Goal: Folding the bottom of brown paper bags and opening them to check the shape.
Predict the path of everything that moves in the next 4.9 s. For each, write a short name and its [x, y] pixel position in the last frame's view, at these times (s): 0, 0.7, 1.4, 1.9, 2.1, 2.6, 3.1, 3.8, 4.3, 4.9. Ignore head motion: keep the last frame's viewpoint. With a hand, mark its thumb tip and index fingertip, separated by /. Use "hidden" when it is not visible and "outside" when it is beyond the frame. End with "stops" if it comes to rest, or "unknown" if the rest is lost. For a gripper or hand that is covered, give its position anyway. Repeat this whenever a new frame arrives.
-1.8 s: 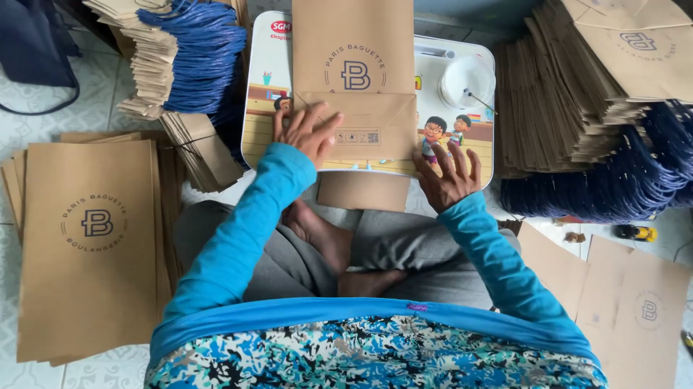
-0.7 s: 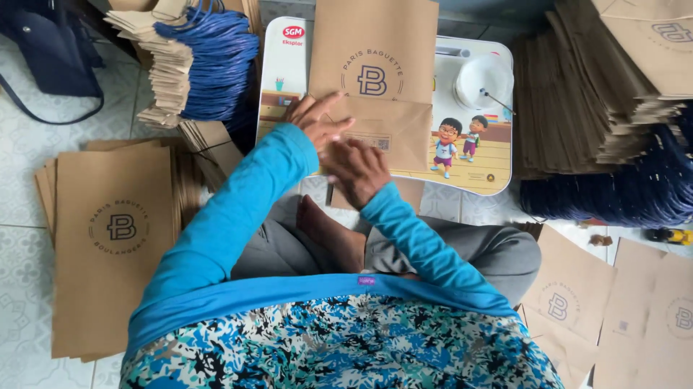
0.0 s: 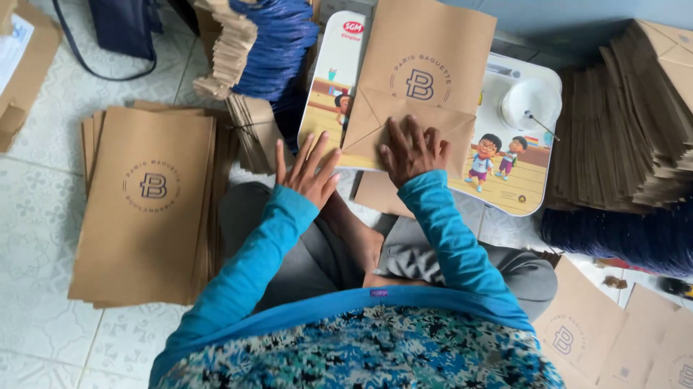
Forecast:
brown paper bag: [420, 84] [404, 82] [408, 88] [400, 101] [403, 141] [555, 245] [652, 349] [612, 334] [629, 305] [629, 305]
brown paper bag: [144, 205] [144, 205] [144, 205] [144, 205] [144, 205] [144, 205] [144, 205] [144, 205] [144, 205] [189, 172]
left hand: [339, 173]/[339, 151] [373, 158]/[370, 129] [384, 122]/[362, 109] [355, 128]/[339, 104] [356, 181]/[341, 152] [386, 285]/[385, 262] [541, 366]/[528, 319] [543, 355]/[531, 309] [452, 259]/[446, 230] [154, 231]/[114, 232]
right hand: [384, 148]/[392, 121] [389, 111]/[402, 106] [428, 134]/[450, 112] [425, 152]/[457, 116] [435, 178]/[464, 149] [524, 284]/[547, 261] [614, 385]/[641, 386] [591, 367]/[612, 370] [512, 283]/[524, 268] [242, 215]/[228, 205]

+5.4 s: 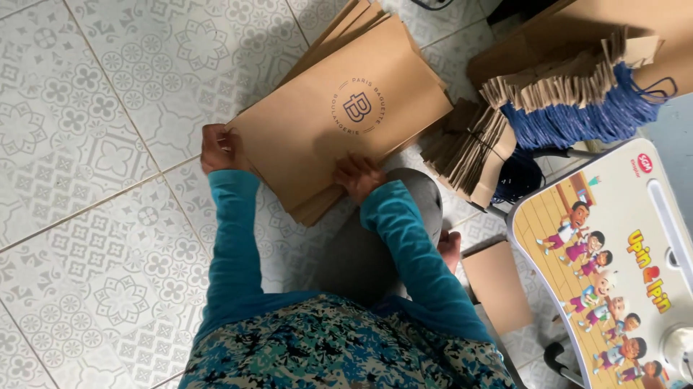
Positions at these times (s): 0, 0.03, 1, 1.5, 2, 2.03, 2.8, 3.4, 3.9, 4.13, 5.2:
brown paper bag: [339, 113] [337, 114] outside outside outside outside outside outside outside outside outside
left hand: [231, 132]/[227, 131] [231, 133]/[227, 131] outside outside outside outside outside [613, 385]/outside outside/[637, 386] outside outside
right hand: [334, 180]/[342, 174] [333, 180]/[340, 174] outside outside outside outside outside outside outside outside outside

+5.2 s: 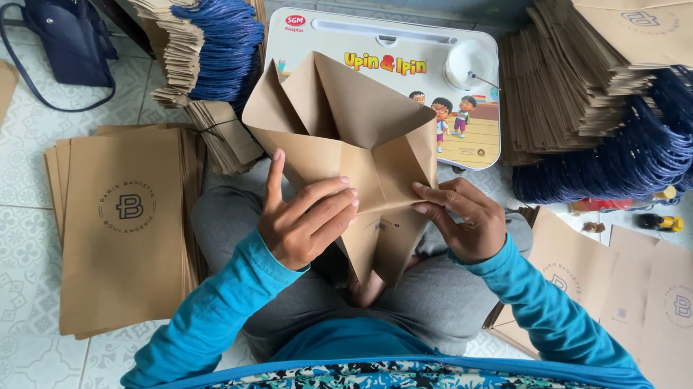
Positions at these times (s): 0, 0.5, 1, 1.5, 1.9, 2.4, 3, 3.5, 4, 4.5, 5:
brown paper bag: [357, 173] [408, 176] [398, 178] [392, 171] [421, 147] [418, 173] [422, 235] [424, 205] [407, 194] [433, 188] [395, 185]
left hand: [354, 207]/[356, 202] [377, 212]/[373, 210] [383, 209]/[375, 211] [399, 195]/[394, 202] [411, 252]/[403, 212] [376, 186]/[362, 138] [376, 186]/[383, 203] [377, 196]/[382, 122] [414, 238]/[423, 225] [389, 249]/[372, 259] [367, 192]/[365, 195]
right hand: [417, 201]/[416, 184] [404, 230]/[407, 212] [385, 219]/[384, 206] [413, 213]/[416, 210] [433, 218]/[424, 199] [461, 234]/[450, 222] [428, 166]/[426, 164] [454, 147]/[447, 142] [433, 264]/[444, 128] [475, 273]/[402, 252] [454, 211]/[415, 154]

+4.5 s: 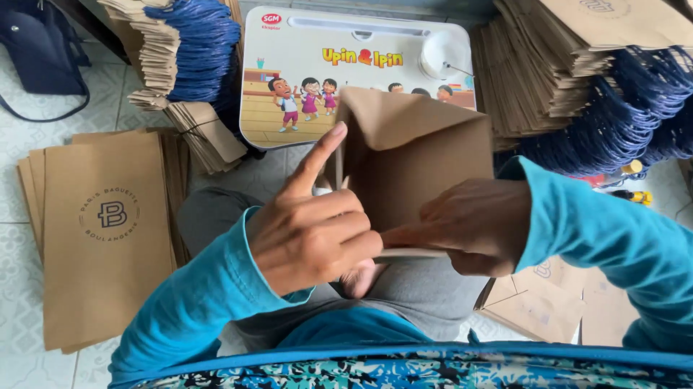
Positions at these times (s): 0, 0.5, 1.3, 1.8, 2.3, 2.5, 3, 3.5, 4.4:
brown paper bag: [414, 173] [379, 175] [383, 171] [384, 168] [382, 166] [372, 170] [360, 166] [340, 165] [428, 249]
left hand: [375, 233]/[359, 244] [351, 183]/[350, 187] [361, 228]/[364, 208] [357, 216]/[362, 217] [351, 204]/[354, 210] [353, 196]/[356, 196] [365, 217]/[374, 214] [388, 230]/[388, 203] [363, 219]/[377, 188]
right hand: [461, 254]/[389, 239] [437, 197]/[396, 145] [404, 234]/[396, 210] [403, 225]/[398, 218] [398, 215]/[395, 211] [423, 208]/[416, 200] [417, 200]/[401, 191] [432, 178]/[421, 173] [400, 179]/[408, 172]

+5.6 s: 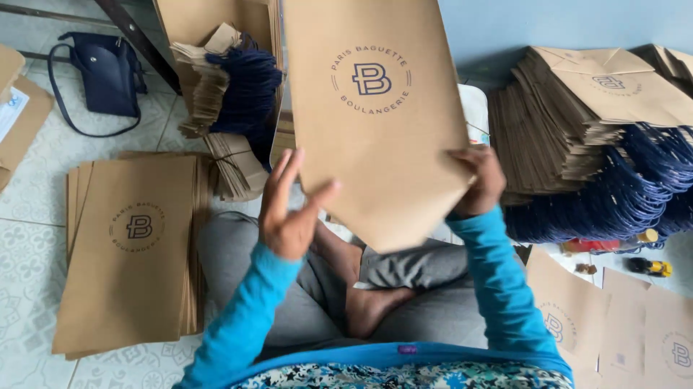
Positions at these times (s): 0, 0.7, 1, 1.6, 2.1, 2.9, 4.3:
brown paper bag: [374, 113] [368, 133] [369, 134] stops
rectangular cardboard insert: [392, 194] [392, 194] [392, 194] [392, 194] [392, 194] [392, 194] [393, 215]
left hand: [327, 191]/[337, 181] [320, 157]/[325, 146] [320, 157]/[326, 150] [314, 161]/[324, 149] [324, 150]/[313, 153] [337, 151]/[331, 125] [361, 149]/[354, 119]
right hand: [444, 160]/[453, 152] [410, 163]/[414, 149] [413, 166]/[409, 156] [416, 164]/[417, 152] [413, 154]/[426, 159] [408, 160]/[412, 135] [373, 231]/[374, 193]

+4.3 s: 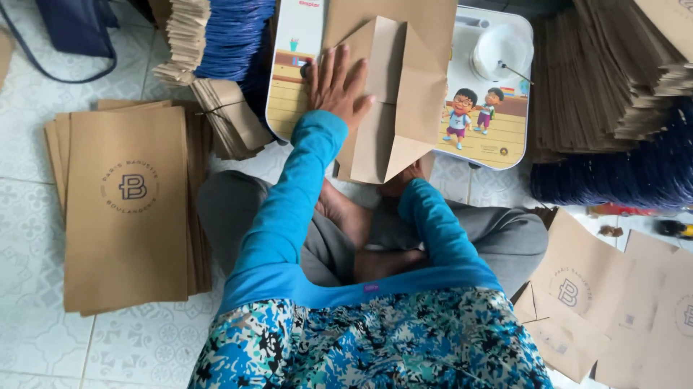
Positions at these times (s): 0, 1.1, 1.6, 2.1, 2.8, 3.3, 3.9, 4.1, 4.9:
brown paper bag: [388, 76] [383, 56] [390, 71] [390, 70] [388, 72] [388, 75] [388, 76] [386, 74] [384, 64]
rectangular cardboard insert: [406, 173] [404, 109] [380, 102] [386, 103] [387, 107] [386, 110] [394, 119] [392, 117] [390, 103]
left hand: [372, 97]/[365, 59] [329, 81]/[327, 35] [340, 84]/[341, 37] [347, 88]/[350, 45] [347, 89]/[349, 51] [351, 95]/[355, 58] [378, 116]/[370, 79] [376, 113]/[387, 91] [396, 127]/[398, 103]
right hand: [383, 188]/[385, 146] [427, 159]/[417, 96] [371, 143]/[360, 95] [369, 143]/[356, 95] [365, 146]/[355, 99] [366, 147]/[355, 100] [425, 143]/[435, 123] [433, 135]/[437, 121] [467, 100]/[475, 49]

